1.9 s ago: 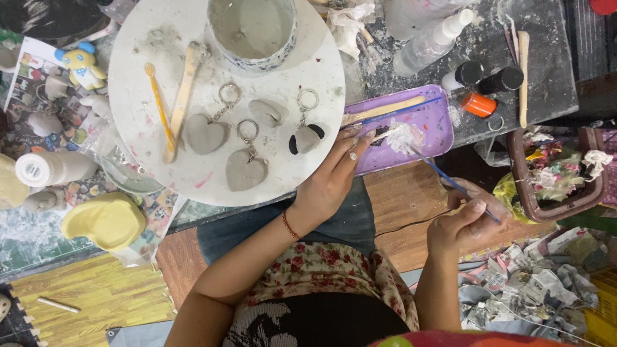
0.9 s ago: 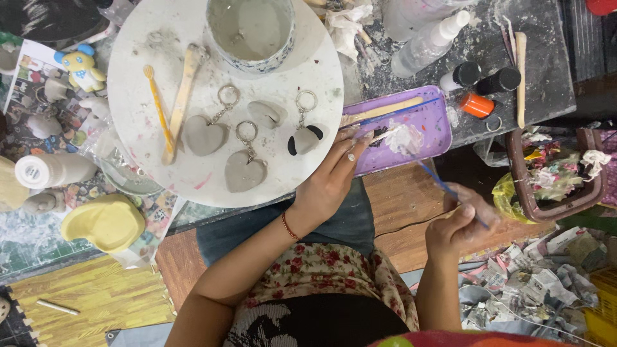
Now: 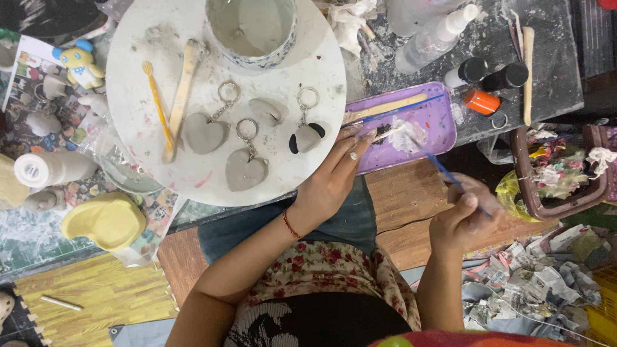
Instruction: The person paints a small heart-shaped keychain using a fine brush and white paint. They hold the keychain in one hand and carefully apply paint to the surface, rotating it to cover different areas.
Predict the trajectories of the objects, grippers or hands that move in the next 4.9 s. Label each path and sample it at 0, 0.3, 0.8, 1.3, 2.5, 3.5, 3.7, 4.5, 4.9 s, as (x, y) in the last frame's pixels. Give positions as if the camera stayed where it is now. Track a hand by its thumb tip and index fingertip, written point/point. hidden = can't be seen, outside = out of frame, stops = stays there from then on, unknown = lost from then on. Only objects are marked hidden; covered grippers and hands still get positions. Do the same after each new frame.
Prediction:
blue fine paintbrush: (450, 176) (441, 176) (439, 176) (450, 188) (454, 185) (460, 188) (450, 185) (456, 184) (448, 183)
right hand: (476, 195)/(458, 187) (462, 200)/(457, 194) (461, 199)/(457, 191) (475, 206)/(466, 197) (482, 200)/(477, 192) (492, 212)/(482, 204) (480, 206)/(472, 200) (477, 202)/(467, 196) (471, 202)/(457, 195)

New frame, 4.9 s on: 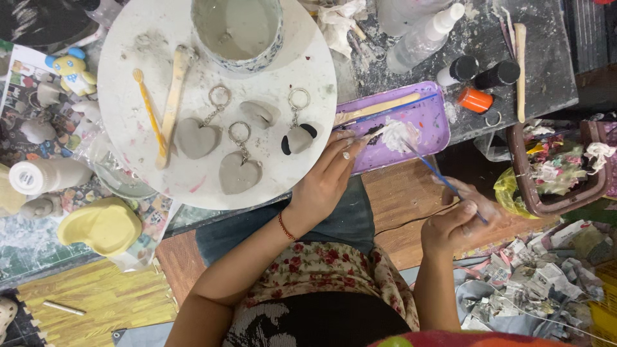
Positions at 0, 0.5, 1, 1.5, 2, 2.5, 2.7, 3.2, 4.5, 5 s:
blue fine paintbrush: (445, 182) (438, 187) (441, 187) (445, 184) (446, 193) (419, 189) (436, 188) (438, 180) (438, 184) (435, 187)
right hand: (469, 201)/(454, 194) (462, 208)/(460, 202) (466, 207)/(466, 202) (467, 208)/(469, 200) (469, 218)/(466, 212) (444, 213)/(432, 196) (453, 213)/(454, 208) (465, 206)/(457, 202) (459, 207)/(438, 194) (454, 208)/(447, 203)

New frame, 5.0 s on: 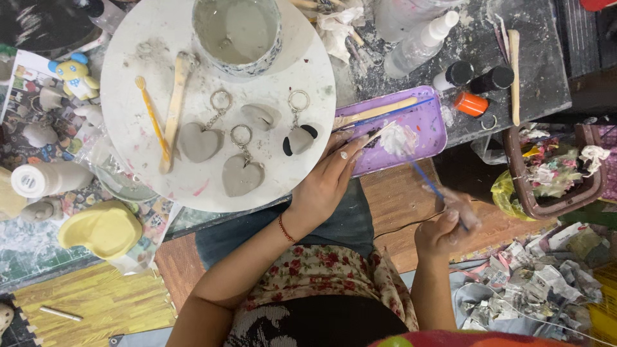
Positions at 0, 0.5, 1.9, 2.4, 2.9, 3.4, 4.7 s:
right hand: (453, 208)/(446, 204) (462, 211)/(461, 205) (454, 208)/(456, 201) (452, 218)/(454, 207) (463, 218)/(465, 213) (467, 214)/(469, 207) (461, 208)/(459, 209)

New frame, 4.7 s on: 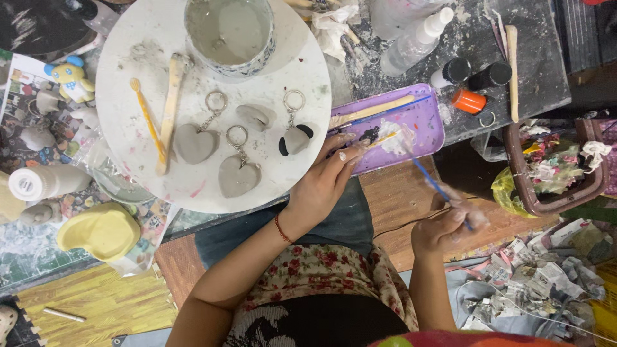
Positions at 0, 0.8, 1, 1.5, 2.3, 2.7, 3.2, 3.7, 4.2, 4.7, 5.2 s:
blue fine paintbrush: (436, 186) (437, 188) (450, 180) (435, 187) (437, 178) (432, 179) (435, 181) (428, 180) (427, 180) (435, 188) (468, 184)
thin yellow sculpting stick: (375, 143) (376, 143) (375, 143) (375, 145) (375, 141) (375, 140) (376, 137) (373, 136) (376, 137) (370, 146) (347, 197)
left hand: (356, 162)/(358, 147) (353, 162)/(357, 149) (353, 163)/(357, 150) (354, 163)/(359, 149) (356, 162)/(357, 147) (355, 161)/(355, 149) (351, 161)/(353, 148) (349, 159)/(354, 141) (352, 159)/(356, 139) (346, 162)/(360, 138) (335, 202)/(343, 185)
right hand: (460, 208)/(458, 208) (459, 210)/(460, 210) (472, 209)/(471, 205) (459, 212)/(461, 207) (476, 199)/(470, 196) (460, 205)/(464, 201) (461, 203)/(460, 199) (450, 202)/(443, 199) (447, 202)/(442, 199) (452, 212)/(451, 203) (495, 227)/(498, 215)

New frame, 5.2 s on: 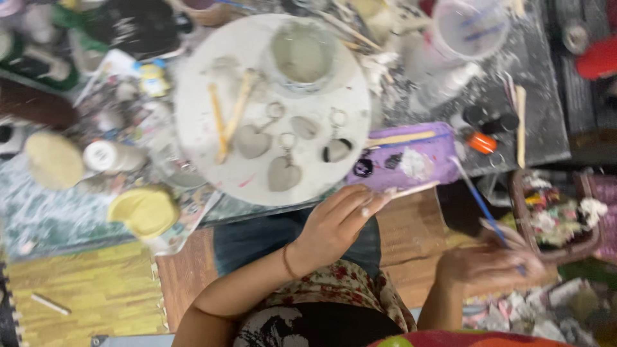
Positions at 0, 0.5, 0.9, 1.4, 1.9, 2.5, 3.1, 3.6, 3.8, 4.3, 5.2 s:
blue fine paintbrush: (486, 212) (486, 226) (455, 230) (444, 186) (430, 161) (431, 182) (447, 211) (442, 216) (438, 223) (417, 235) (419, 244)
thin yellow sculpting stick: (405, 192) (195, 95) (208, 115) (196, 107) (170, 120) stops
clay heart keychain with black ears: (336, 149) (336, 149) (336, 149) (336, 149) (336, 149) (336, 155) (353, 172) stops
left hand: (371, 209)/(382, 194) (207, 126)/(203, 125) (237, 133)/(233, 128) (243, 137)/(246, 113) (272, 155)/(262, 129) (344, 170)/(334, 128) (353, 188)/(356, 153) (352, 189)/(352, 153) (352, 192)/(348, 154) (351, 193)/(348, 162) (351, 192)/(348, 165)
right hand: (511, 254)/(513, 244) (520, 264)/(536, 264) (494, 268)/(494, 255) (484, 215)/(464, 216) (462, 190)/(445, 182) (463, 203)/(439, 196) (448, 211)/(453, 216) (444, 222)/(451, 219) (437, 228)/(447, 219) (414, 234)/(416, 225) (411, 237)/(410, 230)

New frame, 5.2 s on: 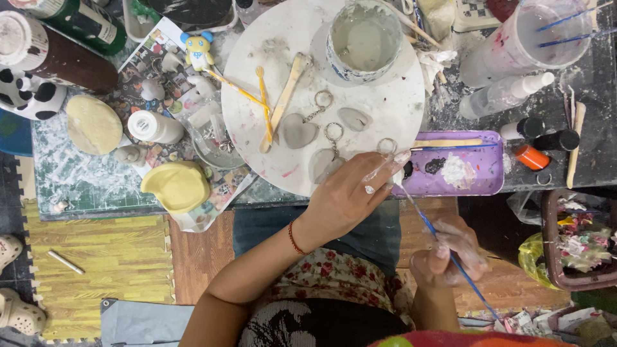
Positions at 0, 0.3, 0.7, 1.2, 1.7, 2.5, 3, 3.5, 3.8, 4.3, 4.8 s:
blue fine paintbrush: (448, 251) (442, 243) (443, 246) (437, 245) (441, 253) (462, 237) (455, 242) (452, 232) (462, 242) (445, 231) (432, 233)
left hand: (388, 188)/(393, 160) (389, 188)/(394, 160) (389, 190)/(394, 159) (389, 187)/(396, 158) (389, 188)/(395, 157) (389, 186)/(392, 156) (388, 185)/(393, 152) (387, 184)/(391, 151) (387, 185)/(390, 151) (389, 183)/(387, 148) (387, 183)/(378, 149)
right hand: (442, 242)/(440, 235) (438, 239)/(439, 231) (437, 239)/(437, 232) (429, 237)/(433, 232) (433, 243)/(433, 236) (456, 234)/(467, 228) (453, 233)/(463, 228) (453, 231)/(466, 227) (459, 238)/(473, 233) (436, 228)/(455, 225) (424, 229)/(433, 227)

